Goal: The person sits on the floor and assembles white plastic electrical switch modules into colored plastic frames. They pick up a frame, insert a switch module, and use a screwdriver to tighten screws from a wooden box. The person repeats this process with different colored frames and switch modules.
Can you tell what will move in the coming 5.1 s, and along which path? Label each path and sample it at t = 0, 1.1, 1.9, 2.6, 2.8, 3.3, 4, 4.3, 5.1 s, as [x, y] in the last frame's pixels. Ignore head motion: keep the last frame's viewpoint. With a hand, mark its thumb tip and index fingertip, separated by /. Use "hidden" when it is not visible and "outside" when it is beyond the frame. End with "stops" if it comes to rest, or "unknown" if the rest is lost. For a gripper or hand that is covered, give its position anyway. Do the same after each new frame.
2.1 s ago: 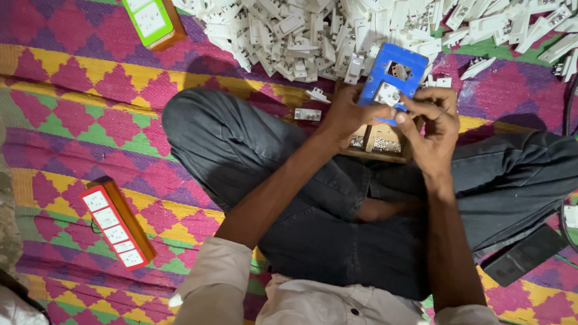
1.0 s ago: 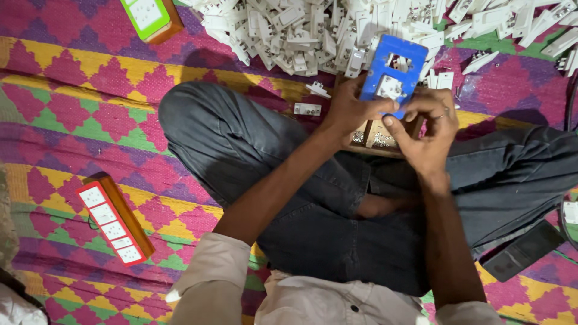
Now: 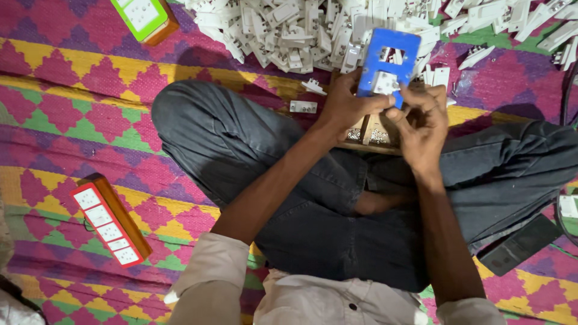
blue two-slot faceplate: [389, 69] [383, 88] [336, 51] [388, 96] [389, 95] [381, 81] [377, 92] [386, 93] [379, 96]
white switch module: [441, 77] [431, 88] [335, 41] [390, 86] [393, 84] [384, 72] [380, 81] [389, 92] [383, 84]
left hand: [392, 101]/[389, 79] [389, 96]/[376, 70] [346, 53]/[336, 33] [398, 104]/[392, 79] [399, 103]/[393, 77] [387, 89]/[381, 64] [383, 98]/[374, 78] [387, 108]/[381, 79] [385, 101]/[384, 84]
right hand: [385, 108]/[400, 90] [442, 95]/[433, 84] [357, 136]/[352, 124] [412, 91]/[405, 85] [409, 94]/[397, 91] [424, 91]/[416, 101] [405, 100]/[406, 98] [402, 98]/[399, 97] [392, 104]/[403, 101]

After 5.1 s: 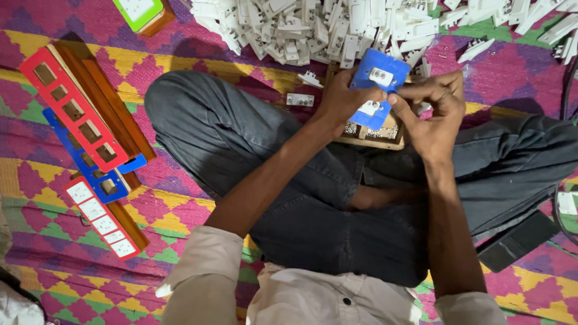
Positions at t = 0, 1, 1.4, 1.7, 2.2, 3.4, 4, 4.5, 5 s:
blue two-slot faceplate: [377, 89] [352, 61] [366, 68] [375, 75] [372, 69] [376, 75] [370, 78] [369, 79] [355, 58]
white switch module: [380, 77] [359, 78] [366, 87] [374, 95] [373, 94] hidden [369, 95] [369, 97] [363, 77]
left hand: [382, 95]/[382, 78] [374, 55]/[368, 44] [383, 69]/[377, 60] [392, 78]/[388, 70] [388, 73]/[377, 55] [380, 82]/[374, 61] [375, 74]/[375, 66] [375, 74]/[376, 69] [362, 61]/[352, 40]
right hand: [389, 97]/[400, 94] [355, 131]/[356, 117] [375, 102]/[376, 102] [383, 102]/[382, 96] [402, 92]/[397, 95] [385, 104]/[385, 98] [372, 107]/[388, 98] [372, 105]/[386, 103] [389, 116]/[387, 108]

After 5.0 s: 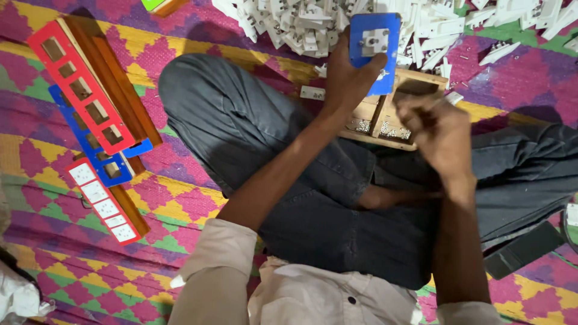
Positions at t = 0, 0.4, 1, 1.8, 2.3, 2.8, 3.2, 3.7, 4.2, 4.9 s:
blue two-slot faceplate: [374, 53] [395, 69] [410, 93] [377, 64] [397, 87] [399, 89] [400, 92] [402, 93] [403, 94] [397, 92]
white switch module: [381, 74] [393, 93] [401, 113] [384, 85] [387, 94] [390, 103] [392, 111] [394, 112] [395, 113] [390, 109]
left hand: [382, 58]/[373, 35] [401, 77]/[394, 46] [416, 103]/[420, 64] [388, 69]/[382, 54] [407, 93]/[400, 65] [407, 96]/[402, 70] [406, 96]/[404, 81] [405, 101]/[408, 82] [407, 100]/[408, 81] [401, 96]/[402, 76]
right hand: [406, 116]/[404, 108] [397, 115]/[400, 107] [430, 93]/[422, 86] [390, 128]/[401, 125] [417, 90]/[416, 85] [416, 92]/[415, 87] [414, 92]/[423, 89] [417, 94]/[427, 88] [416, 94]/[428, 88] [407, 95]/[419, 98]

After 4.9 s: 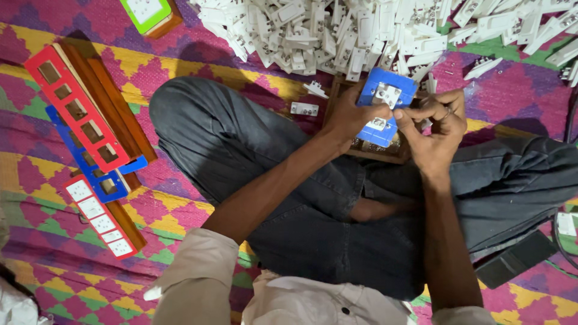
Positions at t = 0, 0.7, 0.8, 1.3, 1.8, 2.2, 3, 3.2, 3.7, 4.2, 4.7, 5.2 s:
blue two-slot faceplate: [385, 107] [398, 113] [402, 123] outside [506, 114] [384, 95] outside hidden hidden hidden hidden hidden
white switch module: [378, 124] [395, 131] [395, 130] [393, 121] [391, 112] [389, 104] hidden hidden hidden hidden hidden hidden
small wooden base box: hidden outside outside outside outside [376, 114] outside hidden hidden hidden hidden hidden
left hand: [389, 111]/[390, 90] [406, 117]/[396, 80] [410, 126]/[402, 87] [408, 110]/[402, 107] [406, 113]/[397, 100] [373, 78]/[374, 73] [379, 83]/[390, 89] [377, 82]/[386, 88] [358, 98]/[366, 95] [365, 103]/[361, 98] [370, 105]/[362, 102] [386, 109]/[376, 104]
right hand: [393, 110]/[405, 113] [418, 118]/[406, 104] [421, 130]/[405, 117] outside outside [400, 123]/[425, 90] outside outside outside outside outside outside

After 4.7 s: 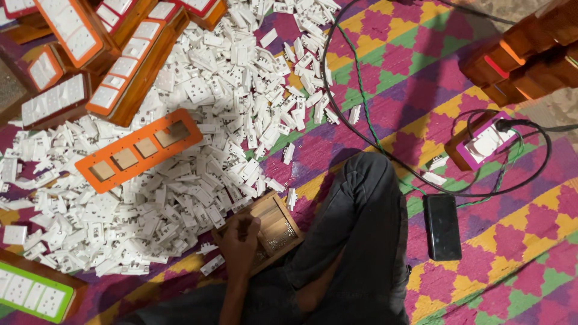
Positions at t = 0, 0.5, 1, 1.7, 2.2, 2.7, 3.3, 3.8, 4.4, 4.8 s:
purple faceplate: hidden hidden [396, 115] [406, 123] [401, 109] [258, 206] [267, 199] [230, 216] [222, 219] [234, 213]
small wooden base box: hidden hidden [383, 126] [389, 136] stops
left hand: [257, 220]/[253, 221] [262, 219]/[256, 219] [266, 219]/[259, 219] [266, 220]/[261, 221] [266, 219]/[261, 217] [242, 207]/[253, 203] [252, 207]/[256, 196] [215, 231]/[210, 190] [218, 227]/[210, 187] [226, 223]/[222, 185]
right hand: [493, 61]/[500, 65] [445, 76]/[453, 81] [384, 138]/[395, 120] [397, 134]/[406, 118] [391, 116]/[401, 114] [264, 234]/[253, 180] [290, 179]/[288, 185] [260, 242]/[255, 236] [254, 245]/[246, 239] [257, 236]/[258, 227]

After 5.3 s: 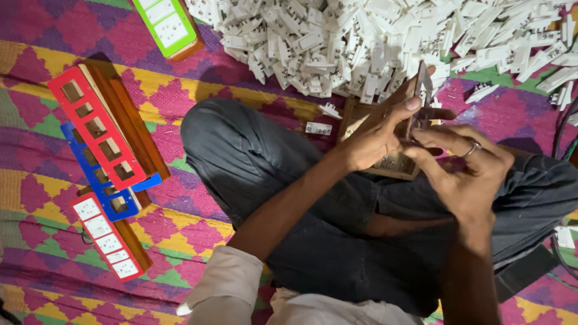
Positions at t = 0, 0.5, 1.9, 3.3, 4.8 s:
purple faceplate: [419, 101] [417, 102] [424, 121] [433, 110] [423, 101]
left hand: [413, 100]/[426, 72] [419, 105]/[417, 65] [422, 121]/[429, 79] [410, 107]/[407, 105] [395, 91]/[413, 86]
right hand: [410, 146]/[424, 129] [422, 141]/[431, 133] [485, 91]/[480, 97] [459, 90]/[462, 85] [420, 105]/[455, 81]

